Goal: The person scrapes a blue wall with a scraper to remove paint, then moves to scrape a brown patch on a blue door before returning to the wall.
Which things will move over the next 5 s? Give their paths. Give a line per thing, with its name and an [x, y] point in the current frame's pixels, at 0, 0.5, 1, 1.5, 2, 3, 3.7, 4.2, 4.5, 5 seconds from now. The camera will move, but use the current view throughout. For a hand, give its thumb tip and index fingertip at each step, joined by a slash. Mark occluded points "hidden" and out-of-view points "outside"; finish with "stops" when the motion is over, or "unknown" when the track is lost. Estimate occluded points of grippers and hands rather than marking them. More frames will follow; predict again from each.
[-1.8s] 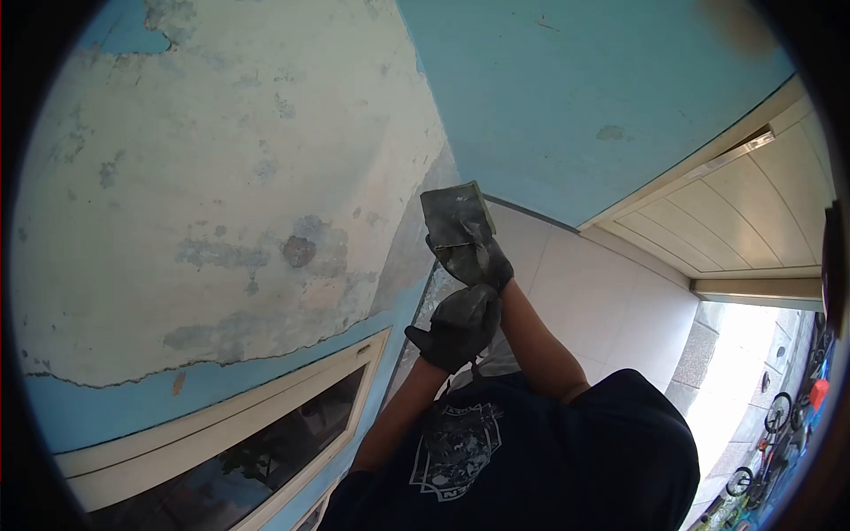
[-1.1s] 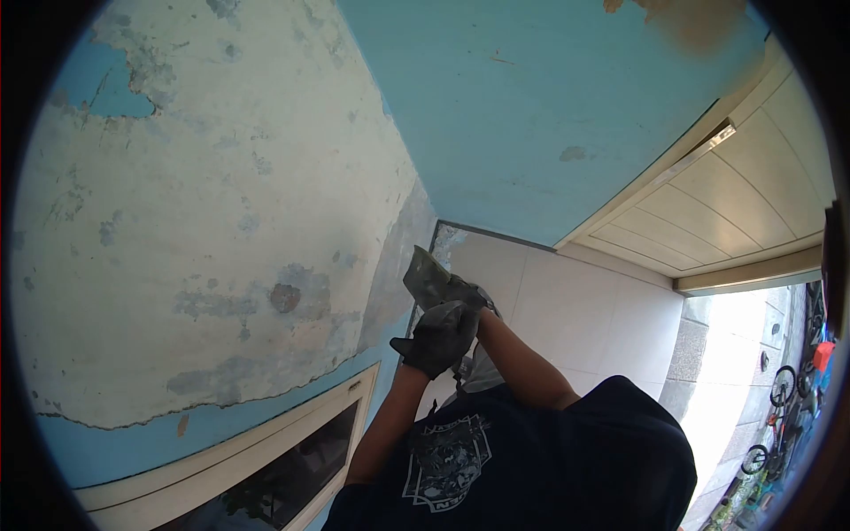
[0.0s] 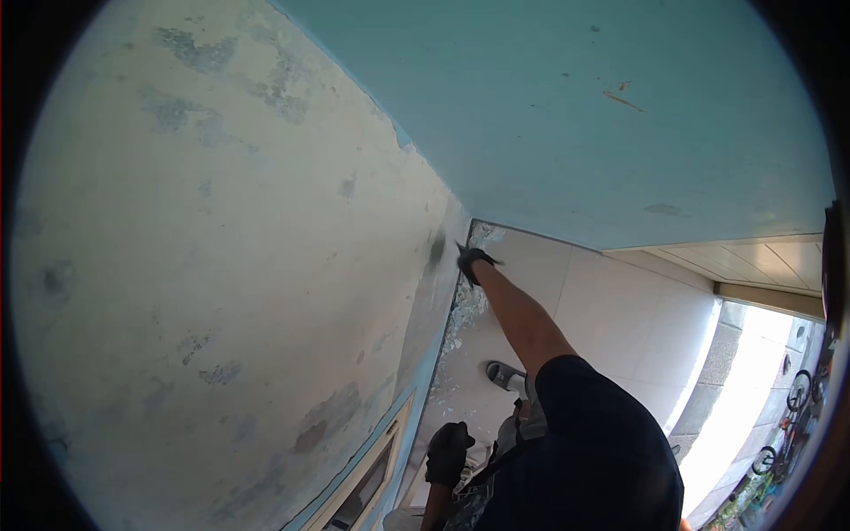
dark folded sandpaper sheet: [461, 252] [440, 213] [435, 228] [451, 220] [457, 217] [470, 256] [454, 295] [435, 321] [453, 346] [421, 295]
left hand: [464, 427]/[470, 436] [456, 443]/[461, 447] [462, 455]/[457, 459] [474, 444]/[468, 444] [469, 437]/[469, 445] [481, 432]/[480, 436] [461, 458]/[467, 467] [438, 482]/[445, 495] [445, 497]/[440, 505] [427, 504]/[424, 509]
right hand: [447, 247]/[443, 220] [438, 234]/[437, 212] [425, 254]/[417, 227] [447, 245]/[445, 225] [452, 235]/[455, 219] [473, 261]/[468, 249] [460, 318]/[456, 291] [434, 349]/[430, 323] [429, 318]/[430, 298] [408, 310]/[398, 288]

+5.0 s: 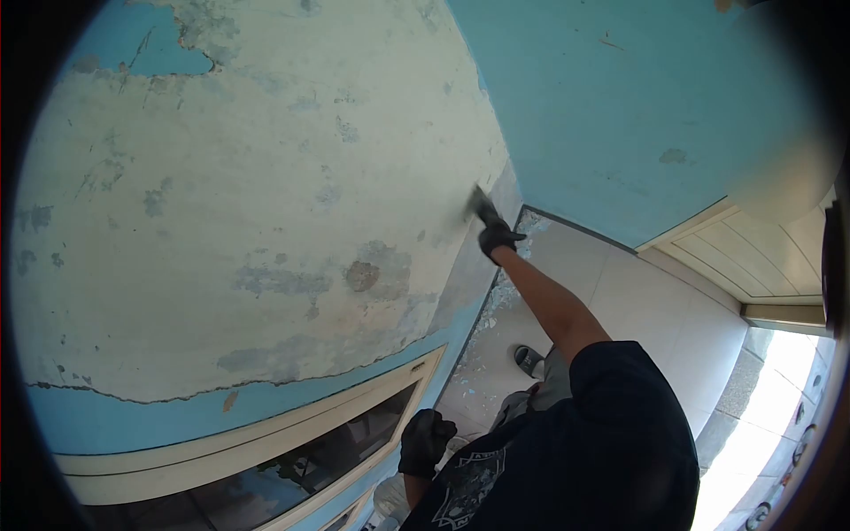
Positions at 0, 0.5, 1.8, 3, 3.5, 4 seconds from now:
dark folded sandpaper sheet: [479, 203] [494, 245] [419, 336] [473, 332] [480, 340] [445, 320]
left hand: [445, 418]/[440, 426] [452, 398]/[452, 394] [433, 357]/[402, 362] [481, 319]/[469, 325] [474, 320]/[454, 321] [461, 317]/[452, 321]
right hand: [466, 214]/[462, 195] [484, 246]/[476, 232] [488, 245]/[478, 261] [532, 214]/[527, 222] [566, 216]/[557, 223] [558, 212]/[554, 220]

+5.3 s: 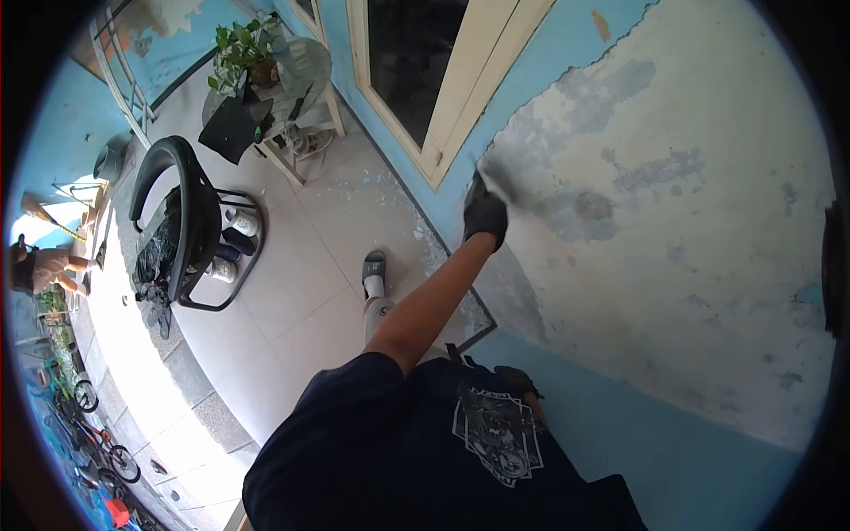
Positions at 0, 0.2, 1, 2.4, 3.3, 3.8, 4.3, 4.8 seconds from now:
dark folded sandpaper sheet: [483, 183] [626, 119] [547, 108] [517, 220] [510, 183] [519, 170] [506, 171] [543, 178]
left hand: [494, 194]/[481, 168] [601, 163]/[623, 111] [548, 176]/[539, 130] [525, 207]/[523, 192] [557, 199]/[566, 164] [518, 197]/[510, 164] [524, 197]/[514, 163] [545, 204]/[547, 171]

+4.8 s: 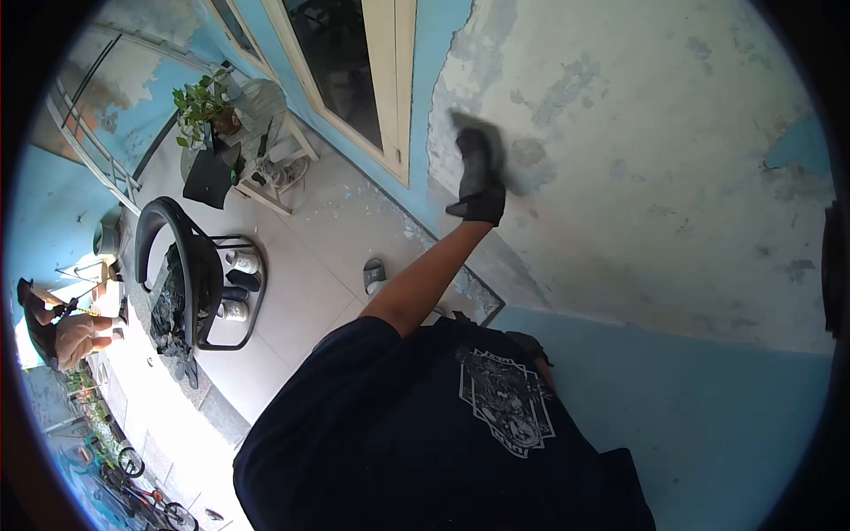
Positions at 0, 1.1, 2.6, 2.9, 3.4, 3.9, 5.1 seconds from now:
dark folded sandpaper sheet: [478, 142] [538, 174] [447, 229] [510, 256] [577, 197] [582, 190] [601, 304]
left hand: [487, 165]/[480, 134] [539, 215]/[546, 173] [438, 224]/[438, 232] [408, 141]/[412, 151] [332, 160]/[342, 166] [359, 139]/[365, 144] [376, 165]/[378, 166]
right hand: [504, 339]/[504, 332] [507, 339]/[503, 330] [408, 232]/[456, 231] [499, 268]/[515, 261] [560, 226]/[577, 211] [577, 225]/[600, 232] [544, 274]/[574, 291]

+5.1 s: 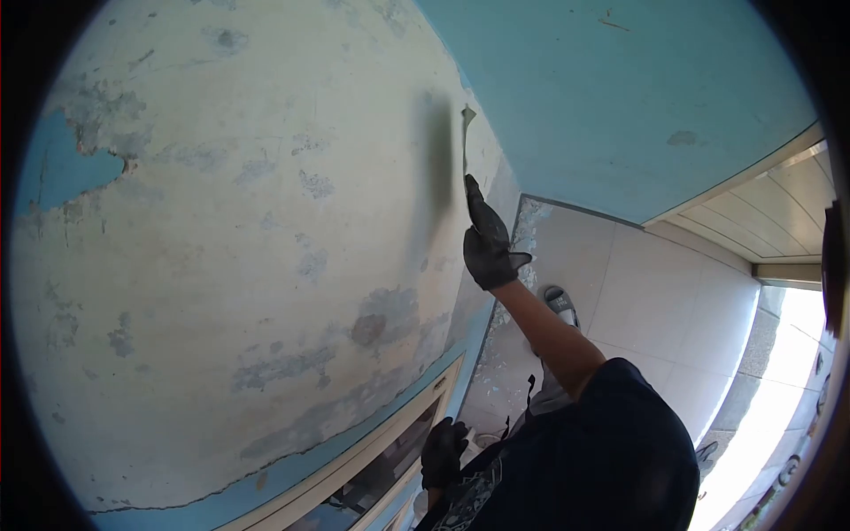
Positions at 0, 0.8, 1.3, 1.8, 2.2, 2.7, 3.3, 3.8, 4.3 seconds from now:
dark folded sandpaper sheet: [466, 146] [542, 370] [474, 383] [454, 191] [426, 179] [468, 195] [460, 169] [466, 186] [484, 220]
left hand: [455, 429]/[455, 421] [513, 362]/[503, 340] [445, 373]/[445, 366] [451, 382]/[443, 370] [452, 446]/[450, 441] [470, 450]/[458, 436] [478, 459]/[471, 444] [482, 446]/[479, 436] [486, 438]/[480, 430]
right hand: [476, 228]/[474, 192] [550, 364]/[541, 313] [479, 445]/[468, 381] [433, 208]/[443, 170] [402, 228]/[400, 189] [446, 214]/[447, 193] [463, 199]/[455, 178] [472, 204]/[471, 184] [475, 240]/[477, 221]

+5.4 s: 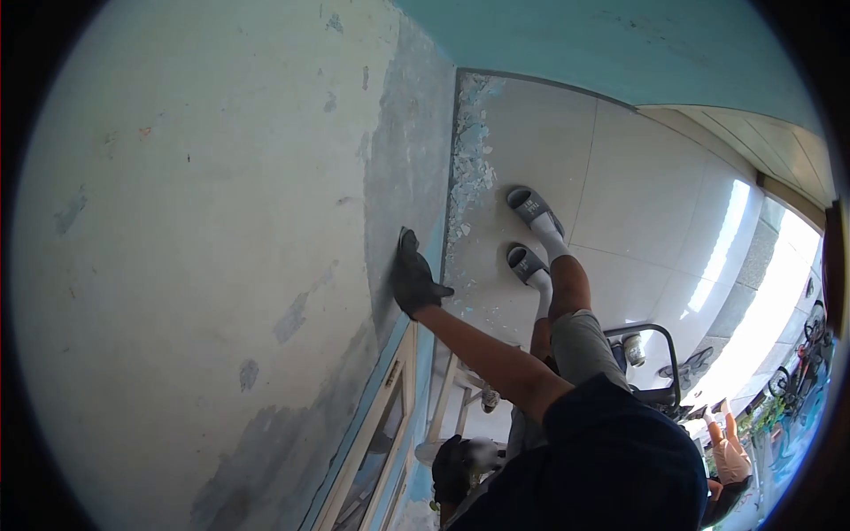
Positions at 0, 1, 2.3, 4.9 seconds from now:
dark folded sandpaper sheet: [404, 248] [416, 299] hidden hidden
left hand: [470, 450]/[462, 436] [464, 434]/[465, 423] [545, 495]/[558, 488] outside/[665, 368]
right hand: [401, 260]/[403, 230] [429, 295]/[405, 273] unknown

